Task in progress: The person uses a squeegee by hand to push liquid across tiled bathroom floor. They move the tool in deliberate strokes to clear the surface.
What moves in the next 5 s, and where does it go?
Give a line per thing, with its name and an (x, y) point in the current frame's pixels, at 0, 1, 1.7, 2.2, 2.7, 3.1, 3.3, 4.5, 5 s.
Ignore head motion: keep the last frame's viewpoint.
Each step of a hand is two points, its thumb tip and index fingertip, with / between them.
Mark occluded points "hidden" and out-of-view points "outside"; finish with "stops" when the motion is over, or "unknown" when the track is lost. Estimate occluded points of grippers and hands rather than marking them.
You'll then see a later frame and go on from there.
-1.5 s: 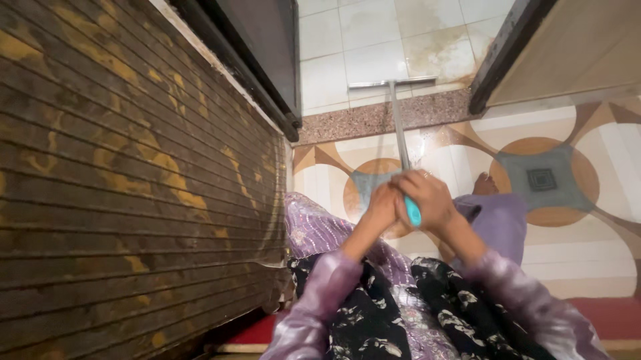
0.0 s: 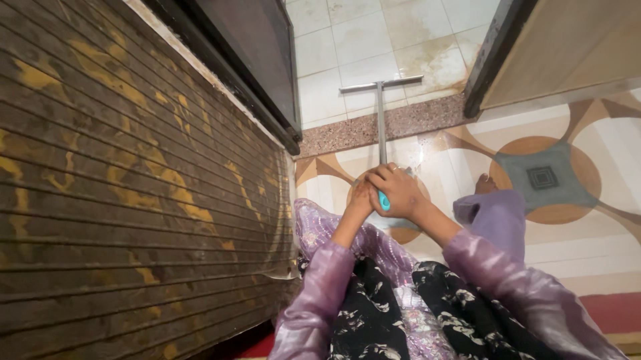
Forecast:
metal floor squeegee with turquoise grip: (382, 130) (380, 135) (375, 139) (376, 132) (381, 134) (383, 142) (383, 146) (384, 156) (380, 144)
left hand: (383, 187)/(383, 173) (379, 189)/(378, 175) (376, 187)/(371, 169) (378, 192)/(376, 176) (390, 196)/(390, 185) (398, 196)/(399, 189) (405, 195)/(404, 187) (411, 223)/(410, 216) (407, 201)/(406, 178)
right hand: (369, 194)/(367, 180) (367, 190)/(364, 175) (360, 193)/(359, 181) (363, 200)/(357, 185) (378, 207)/(370, 188) (388, 207)/(379, 188) (394, 207)/(384, 188) (405, 230)/(389, 205) (395, 220)/(383, 203)

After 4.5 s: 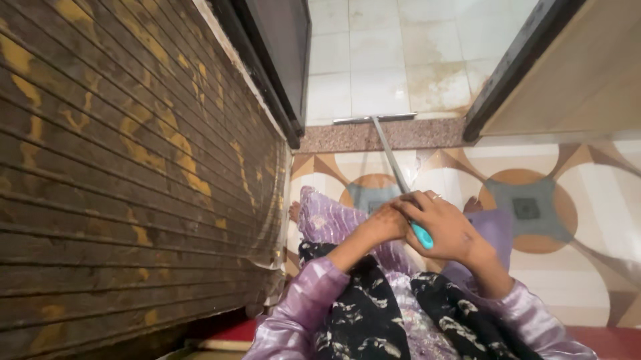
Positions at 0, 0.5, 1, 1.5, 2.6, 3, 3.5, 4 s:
metal floor squeegee with turquoise grip: (392, 162) (391, 149) (402, 168) (399, 111) (398, 156) (395, 109) (398, 104) (403, 124)
left hand: (404, 232)/(404, 226) (406, 209)/(409, 187) (436, 228)/(436, 218) (428, 167)/(425, 159) (424, 232)/(426, 222) (410, 164)/(411, 161) (407, 166)/(409, 160) (412, 162)/(419, 151)
right hand: (407, 232)/(396, 205) (398, 222)/(388, 204) (411, 245)/(411, 242) (407, 164)/(406, 172) (401, 231)/(401, 236) (390, 161)/(391, 165) (389, 170)/(388, 164) (401, 158)/(398, 156)

